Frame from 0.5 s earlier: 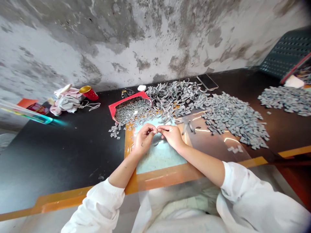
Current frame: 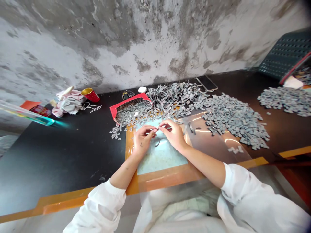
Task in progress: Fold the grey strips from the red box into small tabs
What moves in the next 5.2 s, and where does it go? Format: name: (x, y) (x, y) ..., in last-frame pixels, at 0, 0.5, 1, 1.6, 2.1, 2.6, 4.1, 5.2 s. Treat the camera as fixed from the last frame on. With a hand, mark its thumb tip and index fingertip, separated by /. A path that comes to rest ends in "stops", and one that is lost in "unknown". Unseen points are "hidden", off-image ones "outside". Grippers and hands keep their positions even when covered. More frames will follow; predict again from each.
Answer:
grey fabric strip: (158, 129) (157, 130) (159, 131) (157, 133) (158, 130) (156, 130) (157, 136) (159, 142)
left hand: (157, 130)/(156, 130) (155, 131)/(155, 130) (157, 131)/(157, 130) (156, 129)/(157, 129) (156, 129)/(157, 126) (155, 128)/(156, 128) (158, 137)/(157, 136) (159, 137)/(161, 137)
right hand: (160, 127)/(160, 126) (159, 130)/(157, 130) (163, 128)/(162, 129) (159, 131)/(158, 133) (159, 127)/(159, 128) (158, 129)/(157, 126) (158, 134)/(157, 134) (203, 84)/(213, 82)

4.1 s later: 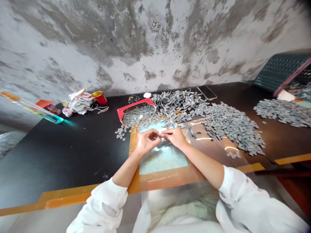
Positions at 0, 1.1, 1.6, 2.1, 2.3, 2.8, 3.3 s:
grey fabric strip: (160, 137) (161, 144) (160, 141) stops
right hand: (161, 135)/(160, 136) (204, 93)/(212, 91) (200, 93)/(208, 91) (206, 89)/(206, 89) (205, 93)/(206, 90) unknown

